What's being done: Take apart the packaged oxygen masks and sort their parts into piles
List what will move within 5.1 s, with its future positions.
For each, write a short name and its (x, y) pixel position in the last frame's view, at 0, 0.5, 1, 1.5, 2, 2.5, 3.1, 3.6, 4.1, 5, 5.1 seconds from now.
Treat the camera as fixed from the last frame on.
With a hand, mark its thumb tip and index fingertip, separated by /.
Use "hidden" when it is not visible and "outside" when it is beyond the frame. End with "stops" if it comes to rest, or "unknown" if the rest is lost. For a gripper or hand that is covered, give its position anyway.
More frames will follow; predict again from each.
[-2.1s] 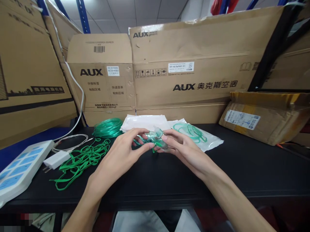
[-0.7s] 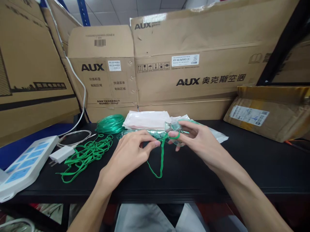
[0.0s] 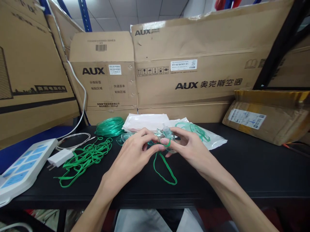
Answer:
clear green oxygen mask: (163, 136) (177, 133) (168, 135) (168, 137) (173, 135) (168, 141) (181, 130) (174, 134) (168, 149) (159, 128) (159, 125)
green elastic strap: (164, 161) (168, 158) (165, 161) (161, 163) (161, 161) (168, 164) (162, 159) (104, 135) (94, 158) hidden hidden
metal nose clip: hidden hidden hidden hidden hidden hidden hidden hidden hidden (161, 120) (160, 113)
left hand: (162, 145)/(162, 146) (149, 140)/(148, 144) (160, 140)/(159, 144) (160, 142)/(159, 148) (159, 144)/(161, 148) (161, 144)/(160, 153) (161, 142)/(158, 149) (100, 116)/(98, 121) unknown
right hand: (161, 141)/(158, 133) (171, 133)/(172, 133) (164, 142)/(164, 130) (164, 143)/(164, 133) (171, 141)/(170, 130) (166, 148)/(161, 134) (178, 134)/(176, 124) (171, 140)/(170, 128) (167, 154)/(162, 141) (164, 138)/(162, 117) (163, 135)/(161, 117)

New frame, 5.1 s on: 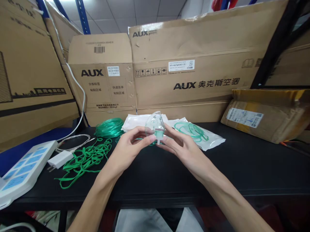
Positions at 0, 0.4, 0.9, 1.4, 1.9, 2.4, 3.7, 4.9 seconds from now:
clear green oxygen mask: (156, 126) (152, 134) (156, 136) (155, 141) (157, 140) (157, 141) (162, 147) (161, 163)
metal nose clip: (158, 114) (145, 128) (154, 134) (154, 141) (157, 138) (156, 135) (154, 142) hidden
left hand: (156, 137)/(154, 135) (162, 144)/(160, 144) (151, 131)/(155, 138) (154, 137)/(160, 139) (155, 138)/(155, 134) (158, 140)/(161, 144) (158, 149)/(160, 137) (153, 147)/(151, 145)
right hand: (161, 135)/(159, 118) (160, 134)/(154, 127) (161, 137)/(157, 127) (159, 138)/(157, 130) (160, 138)/(155, 129) (160, 138)/(154, 130) (159, 144)/(156, 137) (163, 168)/(156, 155)

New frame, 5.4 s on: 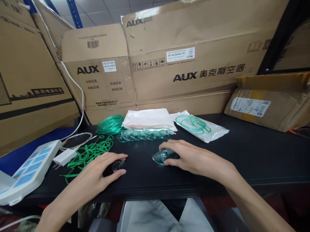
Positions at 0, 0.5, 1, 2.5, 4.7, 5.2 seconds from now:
clear green oxygen mask: (162, 157) (166, 158) (180, 129) (171, 133) (173, 132) (173, 132)
white and clear packaging pouch: (200, 127) (200, 127) (200, 127) (200, 127) (231, 96) (169, 111)
left hand: (124, 170)/(127, 157) (140, 159)/(143, 151) (162, 133)/(162, 127) (162, 134)/(162, 128) (220, 196)/(216, 183) (127, 111)/(131, 115)
right hand: (166, 162)/(159, 151) (167, 161)/(162, 154) (180, 132)/(179, 128) (174, 131)/(167, 128) (223, 100)/(217, 90) unknown

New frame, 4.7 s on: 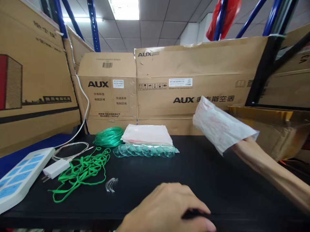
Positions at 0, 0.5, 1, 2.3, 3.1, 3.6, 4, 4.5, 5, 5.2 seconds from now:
white and clear packaging pouch: (223, 126) (169, 132) (155, 131) (153, 134) (147, 133) stops
coil of green tubing: hidden hidden (171, 132) (157, 193) (157, 195) (156, 183) (151, 186) (151, 185) (153, 189) (155, 189)
clear green oxygen mask: hidden hidden (172, 127) (144, 177) (146, 176) (149, 171) (147, 169) (148, 168) (143, 170) (152, 174)
green elastic strap: hidden hidden hidden (151, 171) (160, 171) (159, 166) (153, 164) (152, 160) (151, 165) (151, 169)
left hand: (218, 229)/(213, 214) (131, 128)/(133, 130) (138, 123)/(135, 123) (149, 138)/(145, 129) (150, 190)/(152, 164) (148, 182)/(154, 161) (151, 172)/(152, 158) (153, 171)/(153, 155) (153, 186)/(151, 158) (161, 181)/(159, 171)

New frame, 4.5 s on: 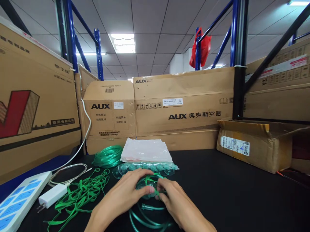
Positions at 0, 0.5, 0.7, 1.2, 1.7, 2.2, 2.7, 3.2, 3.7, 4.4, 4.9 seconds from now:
coil of green tubing: (151, 206) (153, 210) (155, 211) (166, 219) (172, 208) (173, 206) (180, 206) (182, 207) (176, 185) (110, 154) (110, 154)
clear green oxygen mask: (148, 188) (143, 191) (152, 194) (159, 203) (147, 201) (142, 202) (136, 202) stops
green elastic strap: (152, 179) (151, 185) (151, 189) (167, 185) (156, 184) (149, 186) (142, 188) (142, 188) (142, 188) (142, 188) (144, 190)
left hand: (152, 191)/(152, 172) (153, 207)/(150, 177) (161, 201)/(158, 190) (165, 207)/(164, 204) (149, 200)/(149, 197) (167, 201)/(165, 185) outside outside/(191, 225) (181, 181)/(178, 185) (116, 152)/(114, 149) (141, 194)/(140, 183)
right hand: (161, 195)/(157, 193) (159, 193)/(158, 198) (157, 198)/(159, 200) (169, 201)/(166, 202) (173, 192)/(172, 204) (180, 194)/(175, 190) (179, 184)/(177, 185) (182, 187)/(180, 187) (202, 170)/(204, 177) (197, 178)/(200, 188) (152, 208)/(146, 195)

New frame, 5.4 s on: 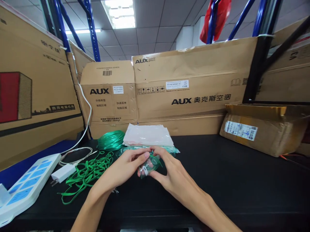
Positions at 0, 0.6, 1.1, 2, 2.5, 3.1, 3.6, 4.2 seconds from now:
clear green oxygen mask: (148, 166) (153, 156) (157, 162) (168, 156) (169, 158) (180, 150) (167, 158) (172, 159)
green elastic strap: (155, 160) (154, 170) (151, 178) (160, 172) (155, 182) (152, 172) (162, 181) (156, 172)
left hand: (153, 152)/(156, 152) (152, 155)/(155, 149) (155, 157)/(163, 155) (157, 158)/(159, 163) (161, 162)/(161, 158) (155, 160)/(151, 169) (166, 167)/(170, 172) (158, 163)/(159, 165)
right hand: (149, 171)/(148, 152) (155, 154)/(149, 145) (150, 157)/(145, 148) (161, 153)/(160, 156) (162, 153)/(160, 157) (173, 146)/(172, 149) (160, 153)/(160, 157) (168, 157)/(164, 155)

